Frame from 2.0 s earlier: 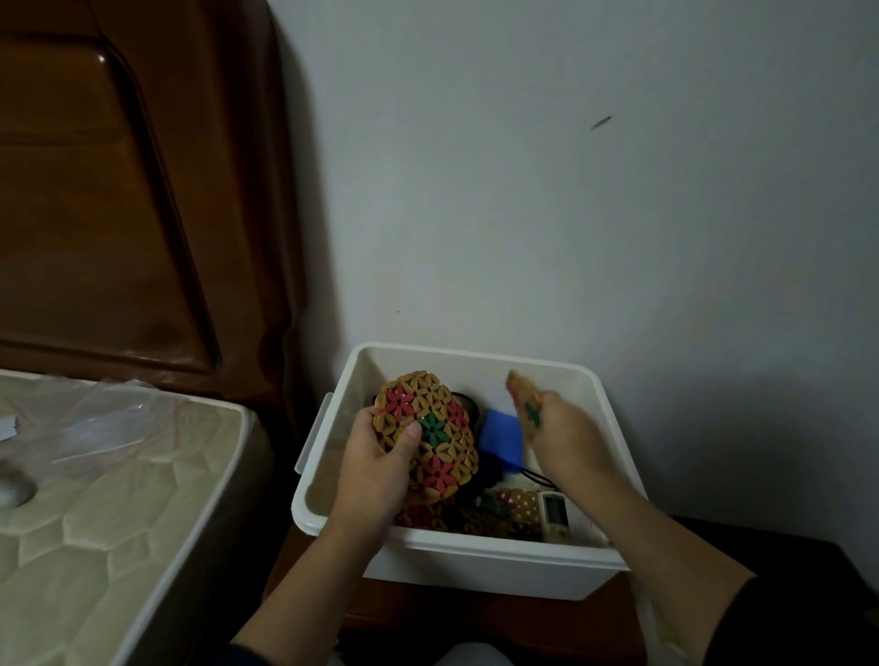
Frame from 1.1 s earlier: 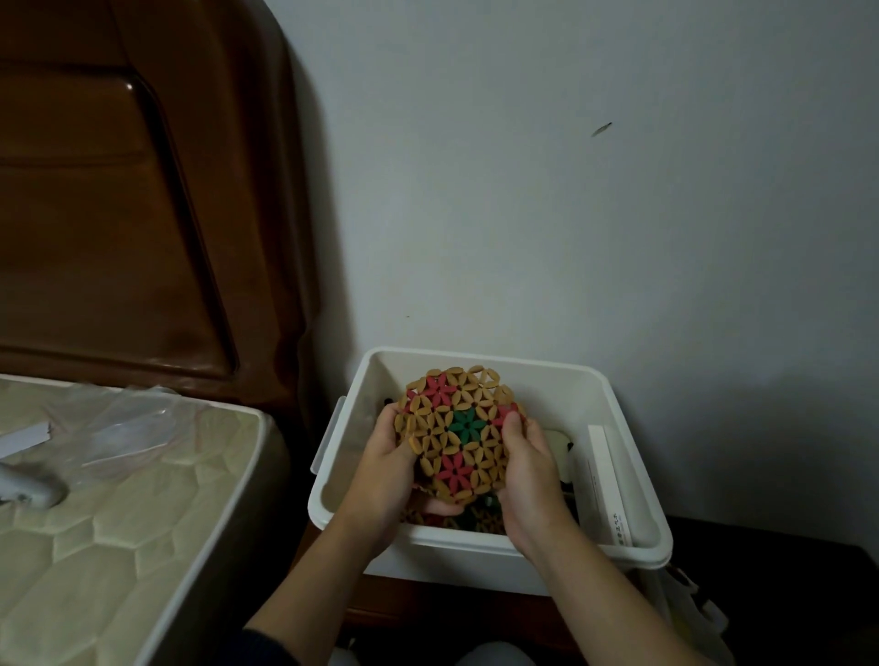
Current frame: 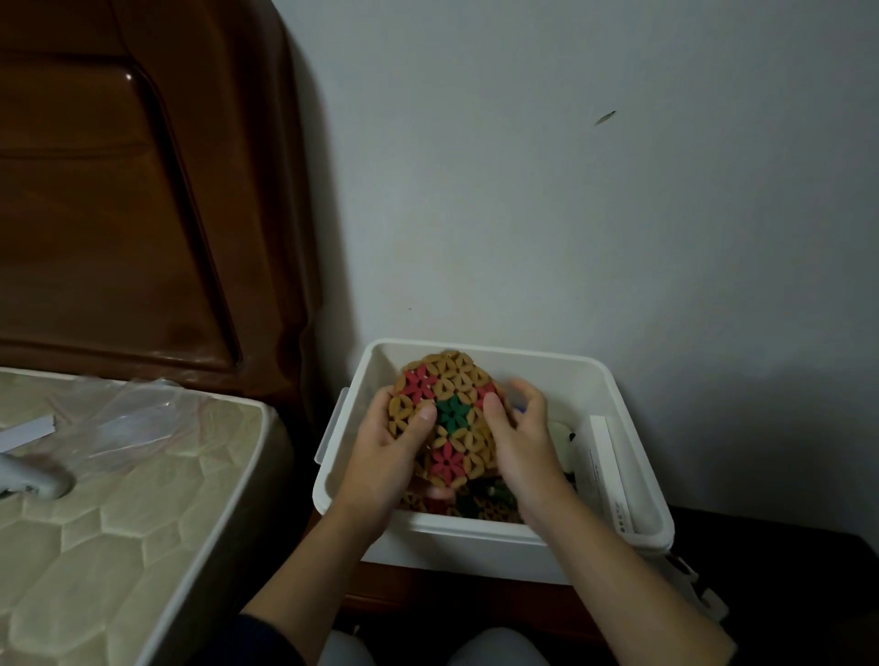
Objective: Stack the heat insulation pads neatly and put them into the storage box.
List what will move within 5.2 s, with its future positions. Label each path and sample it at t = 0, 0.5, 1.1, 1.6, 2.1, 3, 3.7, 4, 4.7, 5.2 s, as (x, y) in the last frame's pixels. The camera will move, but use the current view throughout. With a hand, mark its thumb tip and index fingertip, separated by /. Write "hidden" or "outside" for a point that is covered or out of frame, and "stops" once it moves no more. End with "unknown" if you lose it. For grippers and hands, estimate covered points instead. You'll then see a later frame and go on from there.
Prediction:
woven flower-pattern heat pad: (449, 416) (364, 387) (361, 390) (390, 411) (444, 424) (448, 439) (428, 424) hidden hidden hidden
woven flower-pattern heat pad: hidden (413, 477) (425, 463) (511, 401) (510, 374) (496, 376) (493, 417) (450, 424) (447, 425) (457, 411)
left hand: (432, 404)/(425, 387) (345, 384)/(331, 370) (341, 384)/(328, 371) (372, 398)/(358, 394) (416, 416)/(416, 398) (442, 418)/(432, 406) (427, 412)/(420, 398) (429, 419)/(428, 401) (431, 407)/(423, 392) (431, 371)/(433, 366)
right hand: (494, 391)/(503, 380) (395, 507)/(413, 466) (440, 483)/(440, 485) (548, 388)/(533, 378) (527, 404)/(516, 391) (518, 402)/(505, 390) (514, 389)/(481, 390) (496, 391)/(475, 395) (485, 392)/(495, 385) (491, 363)/(492, 339)

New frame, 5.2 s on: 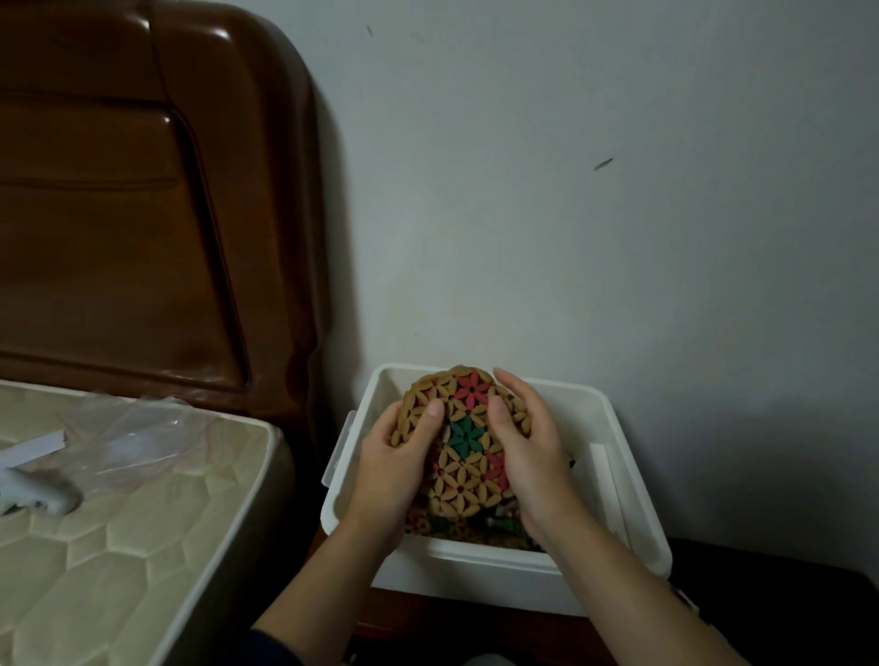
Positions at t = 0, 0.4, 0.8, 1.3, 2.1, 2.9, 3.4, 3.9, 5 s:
woven flower-pattern heat pad: (463, 438) (436, 430) (385, 406) (384, 408) (427, 419) hidden hidden hidden hidden
woven flower-pattern heat pad: (437, 526) (437, 526) (413, 501) (420, 481) (489, 467) (486, 469) (505, 429) (486, 428) (406, 400)
white and green medicine box: (604, 492) (604, 492) (604, 492) (604, 492) (604, 492) (604, 492) (604, 492) (604, 492) (575, 459)
left hand: (439, 399)/(441, 394) (431, 417)/(412, 398) (378, 399)/(357, 388) (379, 398)/(357, 388) (454, 434)/(436, 415) (468, 457)/(455, 434) (488, 425)/(479, 405) (473, 425)/(464, 399) (393, 405)/(371, 385)
right hand: (495, 393)/(497, 369) (485, 387)/(481, 373) (408, 546)/(417, 511) (445, 523)/(443, 526) (527, 428)/(503, 419) (507, 430)/(518, 416) (536, 395)/(526, 385) (510, 400)/(516, 366) (576, 518)/(597, 474)

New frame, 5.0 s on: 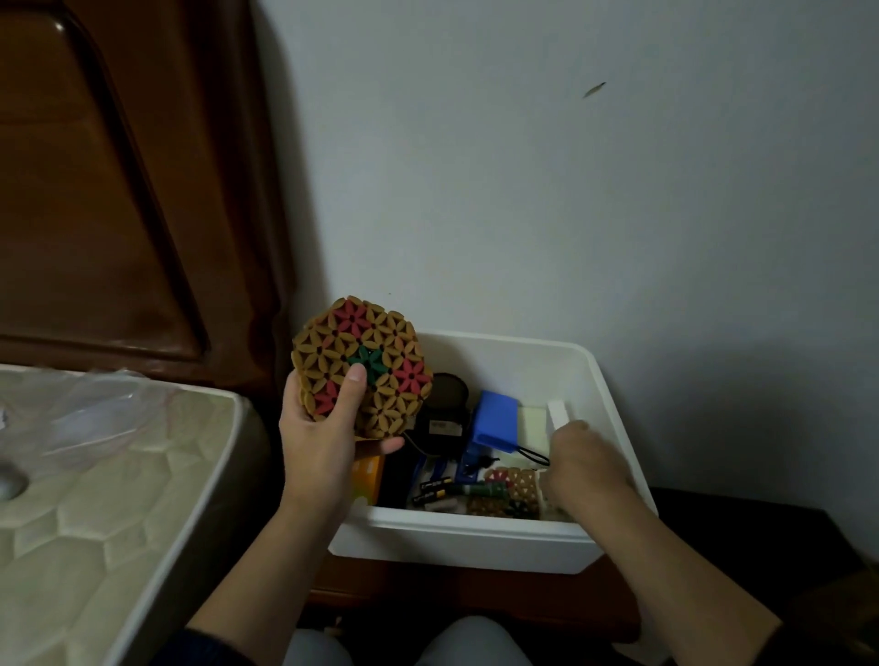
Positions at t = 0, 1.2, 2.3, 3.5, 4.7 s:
woven flower-pattern heat pad: (364, 365) (369, 378) (389, 376) (388, 382) (411, 394)
white and green medicine box: (559, 420) (370, 474) stops
cream remote control: (548, 499) (548, 499) (505, 420) (494, 412) (494, 412)
small green tube: (485, 489) (485, 489) (485, 489) (486, 484) (531, 422)
left hand: (359, 371)/(335, 350) (366, 383)/(338, 354) (386, 381)/(360, 359) (385, 379)/(367, 368) (406, 388)/(392, 375)
right hand: (560, 479)/(582, 434) (522, 466)/(530, 466) (489, 395)/(506, 410) (509, 489)/(505, 475) (505, 499)/(529, 494)

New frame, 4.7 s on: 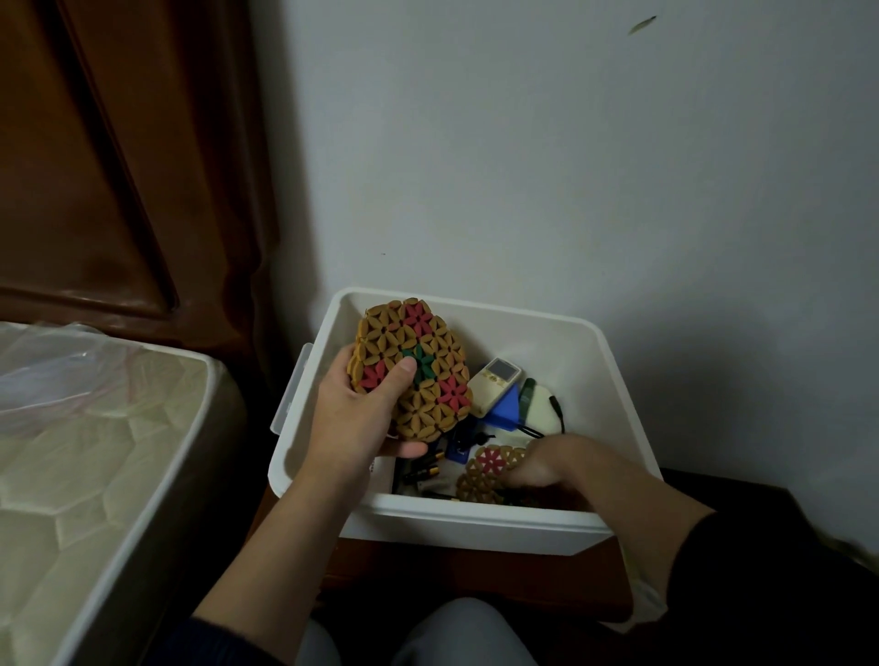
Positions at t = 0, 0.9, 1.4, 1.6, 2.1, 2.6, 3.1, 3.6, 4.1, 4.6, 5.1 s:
woven flower-pattern heat pad: (413, 367) (391, 356) (437, 394) (429, 405) hidden hidden hidden hidden hidden hidden hidden
woven flower-pattern heat pad: (497, 475) (566, 421) (526, 415) (534, 427) (544, 426) (531, 414) (568, 396) (544, 458) (528, 473) (533, 477) (559, 477)
left hand: (409, 359)/(392, 344) (392, 357)/(363, 335) (489, 409)/(476, 373) (487, 404)/(488, 377) (503, 383)/(502, 377) (509, 394)/(492, 368) (545, 383)/(526, 357) (518, 443)/(508, 446) (510, 474)/(480, 471) (519, 483)/(483, 481) (533, 500)/(500, 483)
right hand: (503, 479)/(526, 473) (560, 378)/(564, 381) (555, 365)/(518, 362) (551, 364)/(525, 362) (553, 364)/(540, 367) (542, 360)/(520, 348) (569, 369)/(564, 348) (547, 432)/(539, 451) (534, 449)/(532, 465) (556, 435)/(561, 437) (585, 440)/(623, 370)

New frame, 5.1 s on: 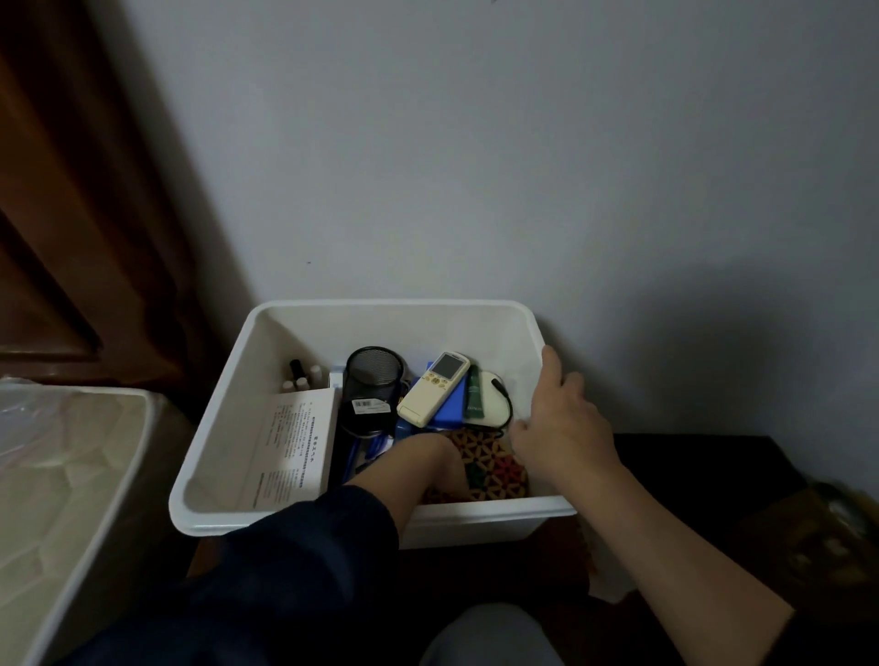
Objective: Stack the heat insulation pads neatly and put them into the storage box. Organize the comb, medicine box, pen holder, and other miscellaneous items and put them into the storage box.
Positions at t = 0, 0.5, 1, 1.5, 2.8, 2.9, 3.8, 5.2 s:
woven flower-pattern heat pad: (483, 467) (489, 467) (483, 468) (464, 464) stops
black comb: hidden hidden hidden hidden (406, 379) (384, 375) (499, 377) (423, 412)
left hand: (472, 492)/(445, 478) (460, 498)/(437, 478) (455, 506)/(429, 481) (431, 508)/(407, 487) (395, 386)/(397, 391) (377, 366)/(379, 369) (353, 460)/(353, 470) (301, 440)/(307, 432)
right hand: (517, 424)/(547, 349) (515, 426)/(546, 351) (516, 428)/(547, 352) (516, 428)/(544, 354) (516, 421)/(549, 358) (516, 404)/(557, 359) (493, 363)/(489, 352) (426, 417)/(428, 410)

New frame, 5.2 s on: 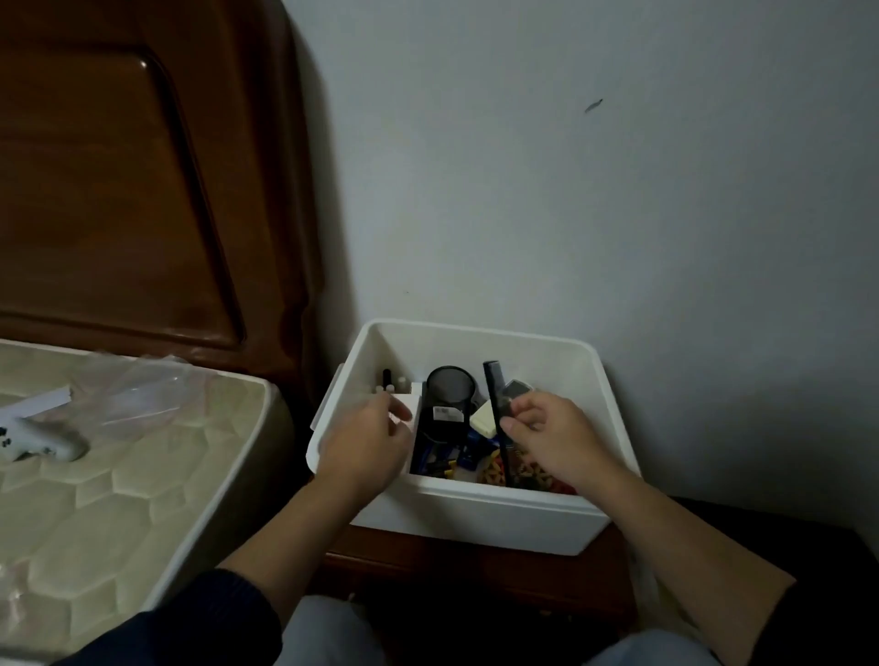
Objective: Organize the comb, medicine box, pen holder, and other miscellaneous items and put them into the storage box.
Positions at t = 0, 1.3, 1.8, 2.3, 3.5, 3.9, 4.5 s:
white and green medicine box: (405, 415) (396, 387) (334, 355) (316, 361) (316, 335) (281, 343) (272, 341)
black comb: (500, 416) (516, 462) hidden hidden hidden hidden hidden
orange medicine box: hidden hidden (373, 451) (373, 451) (373, 354) (342, 367) (334, 368)
left hand: (405, 421)/(409, 416) (392, 430)/(382, 403) (340, 356)/(314, 329) (317, 362)/(288, 344) (356, 343)/(333, 334) (335, 365)/(295, 355) (333, 363)/(288, 354)
right hand: (502, 421)/(505, 414) (532, 449)/(535, 444) (366, 451)/(376, 462) (360, 466)/(370, 464) (377, 341)/(379, 339) (423, 445)/(430, 442) (383, 446)/(396, 461)

